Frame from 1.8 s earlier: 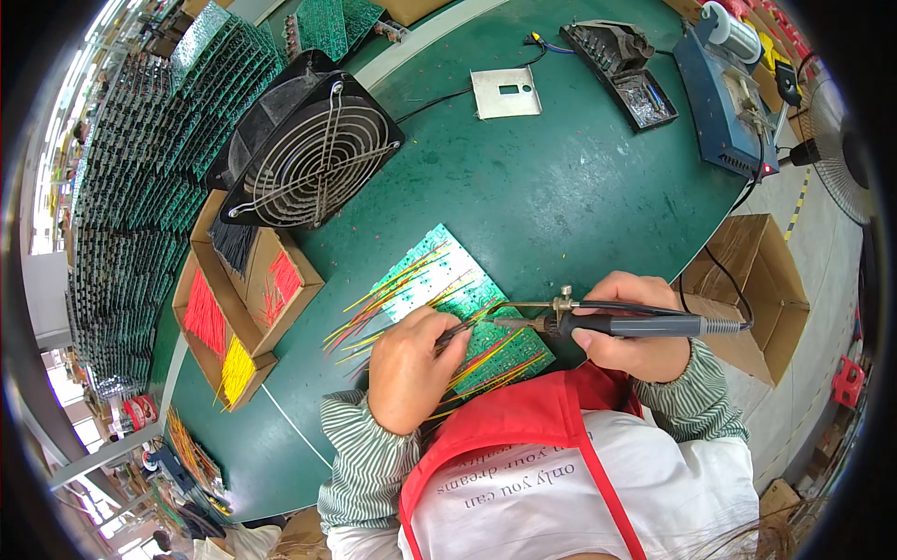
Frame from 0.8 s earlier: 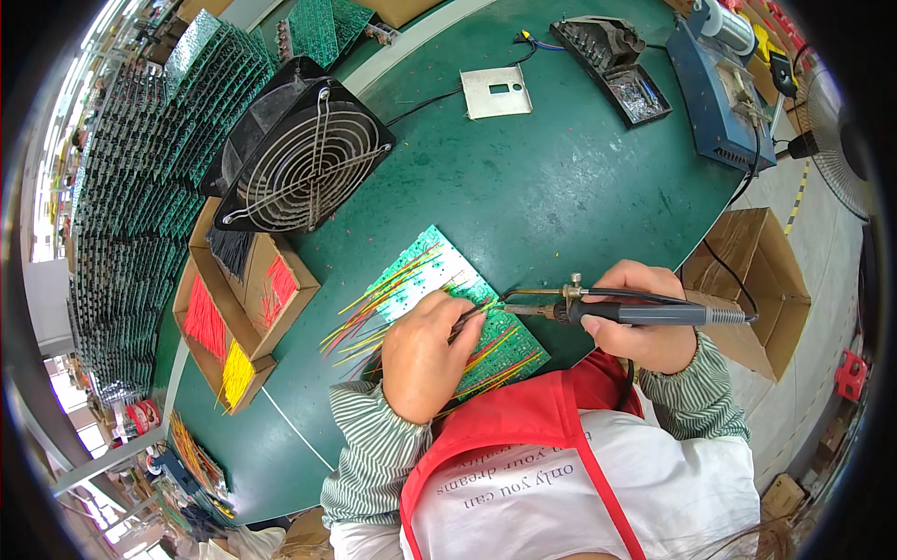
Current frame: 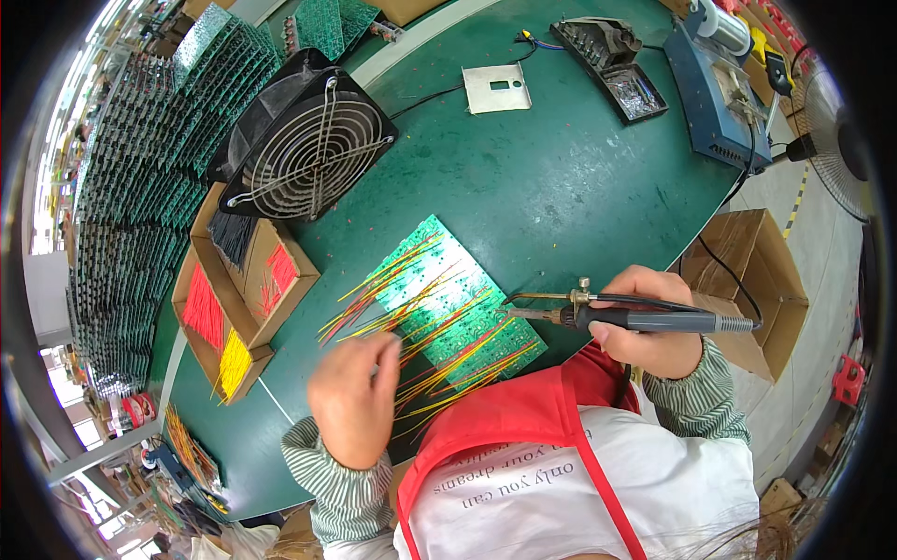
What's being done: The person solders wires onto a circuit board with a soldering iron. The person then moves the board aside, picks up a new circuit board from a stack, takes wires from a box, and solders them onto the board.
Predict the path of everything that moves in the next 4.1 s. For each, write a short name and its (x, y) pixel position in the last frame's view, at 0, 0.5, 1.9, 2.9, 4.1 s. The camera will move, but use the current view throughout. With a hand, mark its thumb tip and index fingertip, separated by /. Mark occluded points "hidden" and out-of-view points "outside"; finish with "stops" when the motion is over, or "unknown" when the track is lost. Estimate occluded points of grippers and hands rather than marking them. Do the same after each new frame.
grey soldering iron: (635, 319) (613, 359) (596, 362) (603, 352) (624, 341)
bunch of black wires: (381, 357) (434, 380) (378, 383) (440, 371) (460, 356)
left hand: (392, 350)/(386, 345) (437, 384)/(431, 380) (385, 377)/(378, 373) (457, 367)/(445, 364) (477, 351)/(467, 348)
right hand: (594, 329)/(602, 308) (572, 372)/(581, 351) (554, 378)/(562, 357) (565, 367)/(574, 347) (585, 353)/(592, 333)

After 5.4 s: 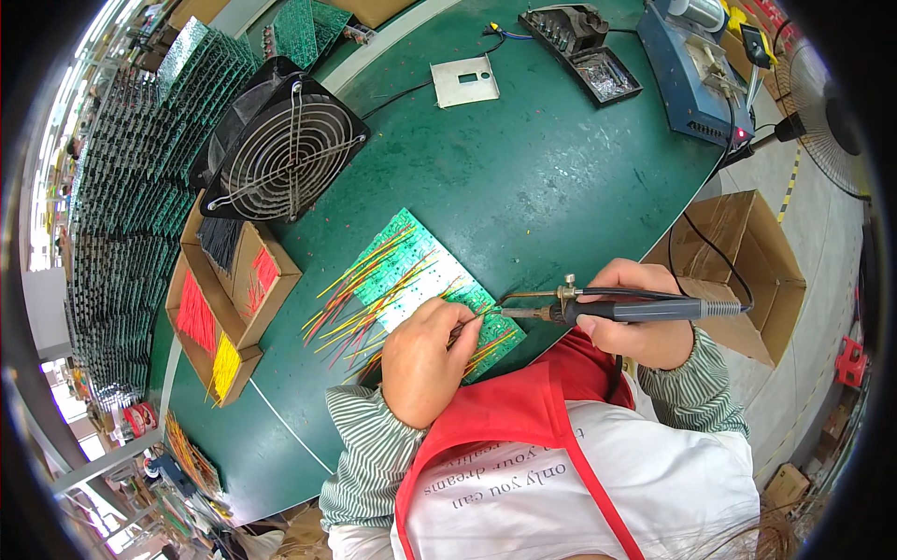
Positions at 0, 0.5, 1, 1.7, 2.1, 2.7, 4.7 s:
grey soldering iron: (625, 311) (616, 306) (596, 291) (602, 302) (633, 292) (608, 291) (573, 351)
bunch of black wires: (460, 329) hidden hidden hidden (437, 307) (439, 307) (418, 382)
left hand: (473, 323)/(464, 322) (424, 339)/(419, 332) (451, 364)/(447, 348) (426, 328)/(417, 314) (450, 309)/(440, 298) (456, 302)/(445, 300) (432, 377)/(426, 375)
right hand: (585, 323)/(592, 305) (570, 333)/(567, 300) (553, 317)/(548, 294) (558, 332)/(549, 300) (584, 303)/(591, 283) (564, 300)/(573, 280) (532, 367)/(540, 346)

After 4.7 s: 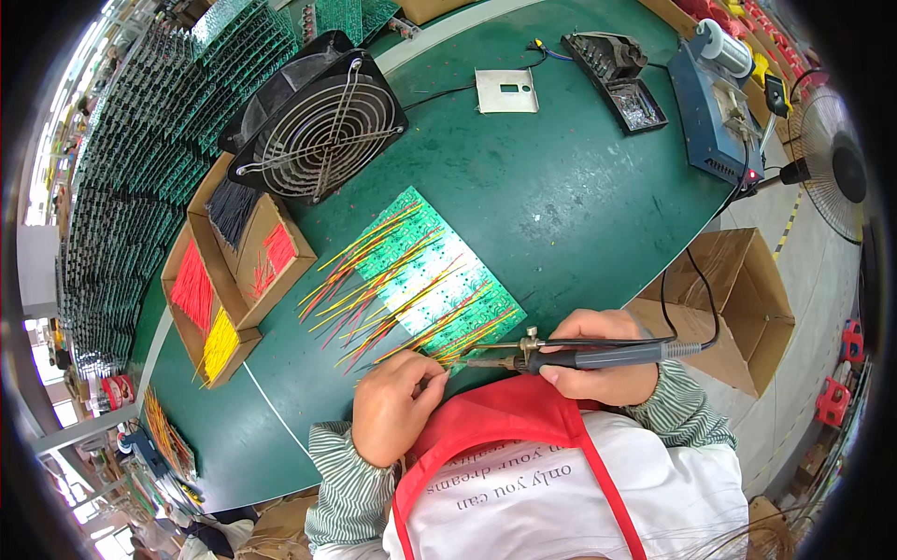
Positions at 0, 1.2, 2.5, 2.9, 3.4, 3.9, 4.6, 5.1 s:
grey soldering iron: (589, 358) (609, 305) (620, 324) (615, 348) (603, 345) (617, 341) (623, 334) (631, 333)
few black wires: hidden (248, 195) (369, 323) (441, 367) (435, 368) (435, 369) (460, 353) (460, 351)
left hand: (441, 377)/(436, 375) (251, 200)/(243, 201) (362, 329)/(359, 325) (455, 363)/(448, 360) (454, 364)/(446, 362) (453, 366)/(445, 363) (472, 351)/(464, 348) (470, 352)/(463, 348)
right hand: (548, 372)/(557, 352) (569, 316)/(577, 296) (578, 333)/(589, 313) (575, 362)/(583, 340) (564, 359)/(571, 339) (580, 355)/(588, 333) (587, 348)/(593, 328) (595, 345)/(604, 324)

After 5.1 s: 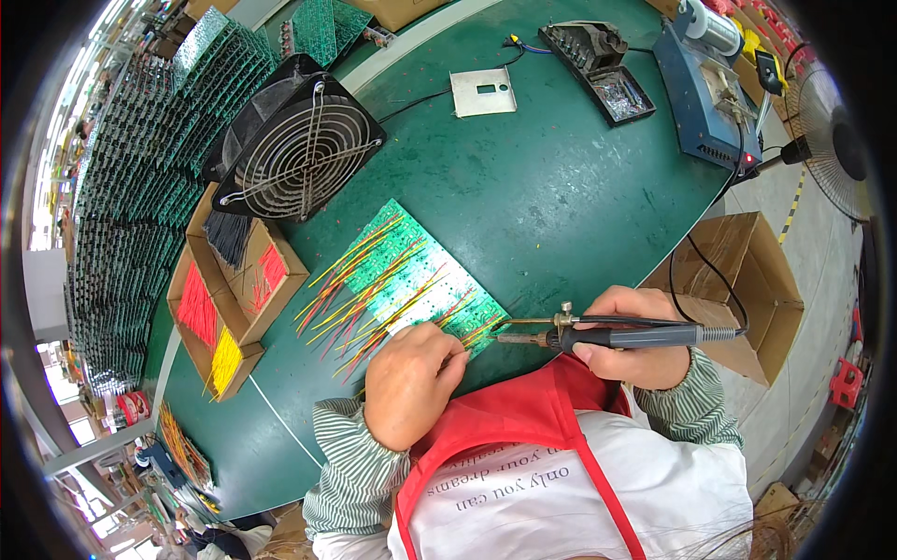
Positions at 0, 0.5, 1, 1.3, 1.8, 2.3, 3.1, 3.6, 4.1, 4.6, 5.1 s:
grey soldering iron: (619, 336) (637, 325) (637, 323) (637, 322) (610, 295) (580, 287) (564, 280) (570, 291) (560, 288) (558, 278) (531, 273)
few black wires: (450, 358) (478, 334) (479, 332) hidden hidden hidden hidden hidden hidden hidden hidden
bunch of short red wires: hidden hidden hidden hidden hidden hidden (263, 255) (251, 278) (292, 327) (338, 252) (359, 304)
left hand: (460, 358)/(453, 355) (481, 339)/(478, 334) (484, 335)/(478, 333) unknown
right hand: (581, 350)/(591, 328) (600, 337)/(608, 318) unknown

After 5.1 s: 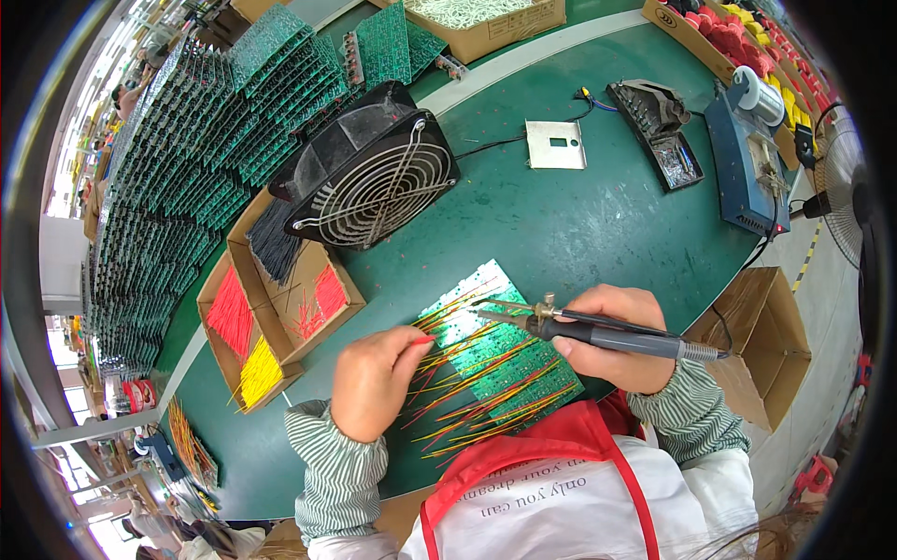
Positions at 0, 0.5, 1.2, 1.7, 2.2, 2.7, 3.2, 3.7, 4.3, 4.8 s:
grey soldering iron: (597, 335) (563, 338) (573, 335) (582, 329) (590, 323) (605, 316) (611, 314) (630, 308) (634, 307) (596, 364)
bunch of short red wires: (419, 342) (418, 342) (412, 345) (437, 330) (439, 329) (457, 315) (458, 313) (478, 299) (480, 298) (431, 369)
left hand: (424, 347)/(420, 340) (429, 341)/(424, 339) (421, 344)/(416, 338) (449, 328)/(441, 323) (450, 328)/(443, 322) (469, 314)/(460, 310) (468, 313)/(461, 310) (487, 299)/(478, 296) (489, 299)/(481, 294) (445, 369)/(437, 363)
right hand: (562, 346)/(566, 323) (525, 349)/(529, 331) (533, 347)/(541, 327) unknown

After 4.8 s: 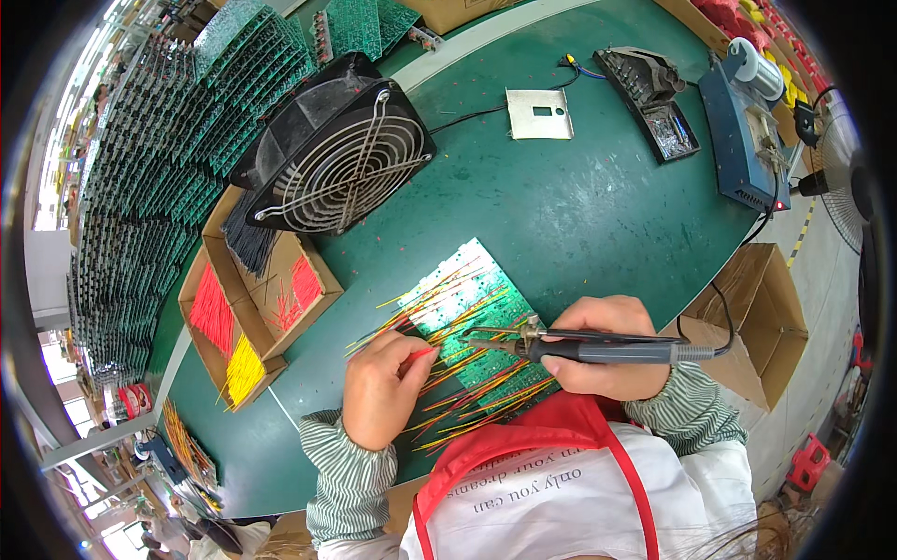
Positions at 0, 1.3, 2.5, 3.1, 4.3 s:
grey soldering iron: (590, 350) (599, 342) (619, 335) (619, 329) (630, 328)
bunch of short red wires: (416, 357) (443, 345) (434, 334) (465, 325) (455, 327)
left hand: (431, 356)/(422, 350) (454, 343)/(446, 340) (437, 341)/(433, 329) (473, 325)/(465, 322) (468, 326)/(458, 322)
right hand: (549, 363)/(557, 343) (559, 352)/(569, 333) (576, 344)/(588, 326) (581, 338)/(590, 318) (589, 333)/(598, 314)

